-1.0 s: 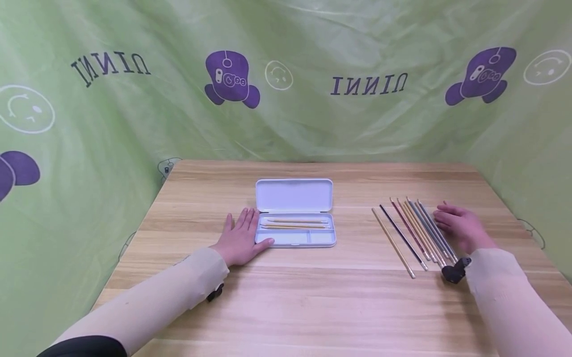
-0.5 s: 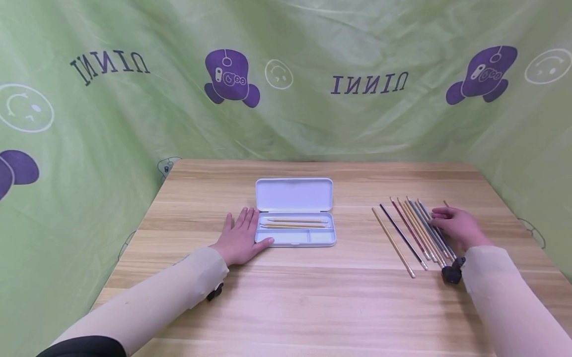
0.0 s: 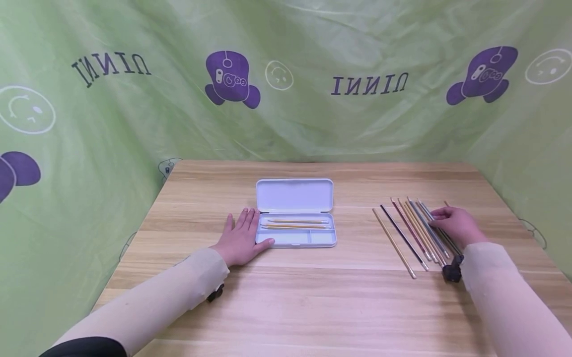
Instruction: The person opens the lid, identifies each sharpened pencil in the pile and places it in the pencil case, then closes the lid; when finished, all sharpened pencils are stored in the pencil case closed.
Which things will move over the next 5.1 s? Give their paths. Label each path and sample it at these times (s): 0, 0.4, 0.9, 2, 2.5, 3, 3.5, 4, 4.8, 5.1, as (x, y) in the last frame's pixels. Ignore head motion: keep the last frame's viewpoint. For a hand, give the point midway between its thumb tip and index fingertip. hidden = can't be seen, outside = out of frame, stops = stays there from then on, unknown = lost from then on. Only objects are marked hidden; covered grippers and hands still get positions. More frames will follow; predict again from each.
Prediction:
teal pencil: (437, 229) (437, 222) (422, 197) (338, 191) (313, 201) (301, 209) (294, 216) (296, 227) stops
right hand: (434, 221) (434, 213) (417, 188) (334, 183) (306, 197) (291, 205) (286, 216) (295, 212) (368, 194) (386, 194)

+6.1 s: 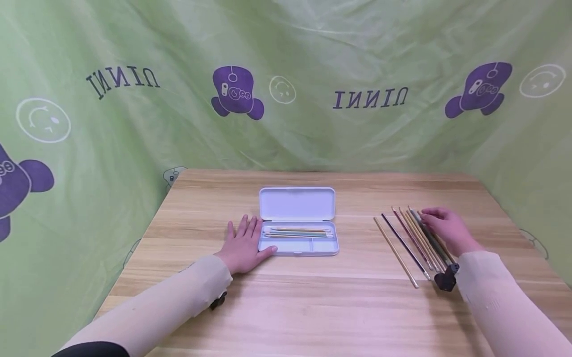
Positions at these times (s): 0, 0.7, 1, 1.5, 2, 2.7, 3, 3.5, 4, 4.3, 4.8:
teal pencil: (432, 239) (432, 239) (429, 238) (426, 233) (423, 220) (373, 189) (351, 190) (320, 200) (305, 212) (302, 217) (297, 224)
right hand: (424, 215) (425, 226) (423, 230) (423, 228) (417, 214) (373, 186) (350, 185) (317, 198) (298, 210) (296, 217) (295, 227)

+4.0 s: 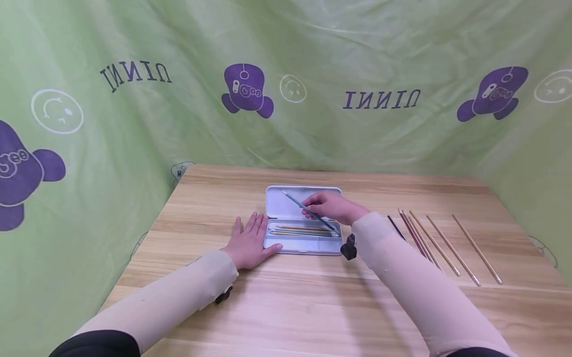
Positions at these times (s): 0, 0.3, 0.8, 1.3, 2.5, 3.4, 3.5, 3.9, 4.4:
teal pencil: (311, 212) (308, 217) (302, 224) (303, 230) stops
right hand: (304, 210) (301, 216) (300, 226) (303, 227) (386, 197) (418, 221) (418, 222) (420, 225) (416, 232)

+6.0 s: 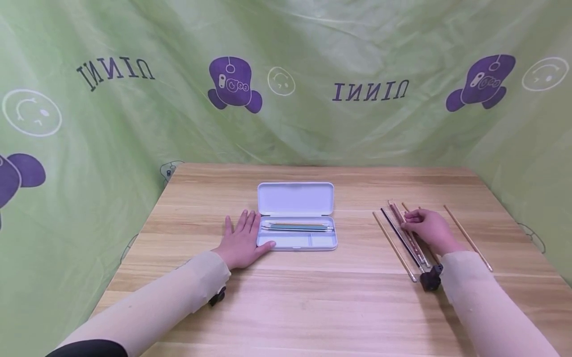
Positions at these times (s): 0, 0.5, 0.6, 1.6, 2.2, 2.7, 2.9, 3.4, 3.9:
yellow pencil: (410, 233) (411, 220) (407, 213) (339, 189) (309, 200) (301, 210) (298, 213) (296, 225) (296, 225)
right hand: (405, 224) (408, 206) (405, 201) (335, 183) (302, 196) (292, 210) (291, 215) (292, 218) (317, 204)

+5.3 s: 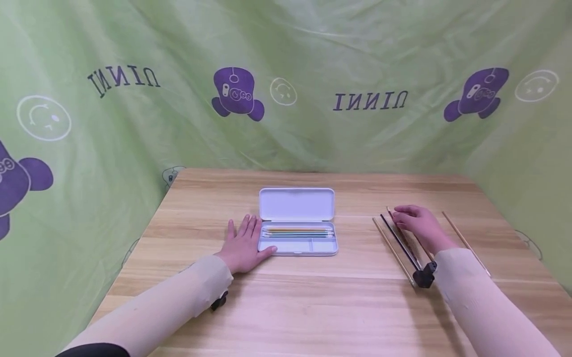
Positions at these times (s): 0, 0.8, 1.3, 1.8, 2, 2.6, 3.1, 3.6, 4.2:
red pencil: (405, 239) (405, 239) (402, 237) (403, 233) (402, 226) (388, 212) (366, 199) (332, 200) (307, 214)
right hand: (396, 212) (401, 225) (401, 230) (402, 224) (401, 218) (385, 206) (362, 194) (330, 196) (300, 213)

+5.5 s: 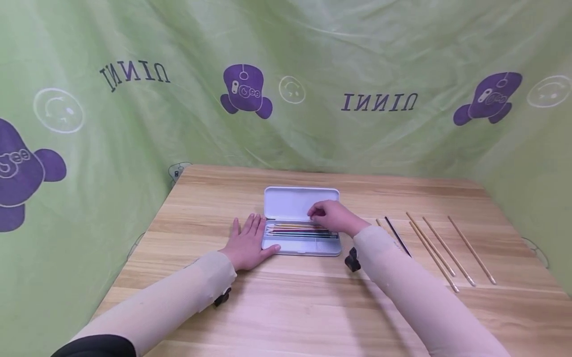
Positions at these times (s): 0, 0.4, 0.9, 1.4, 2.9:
left hand: (271, 232) (264, 212) (266, 188) (269, 203) unknown
right hand: (311, 220) (336, 224) (338, 229) (341, 224) unknown

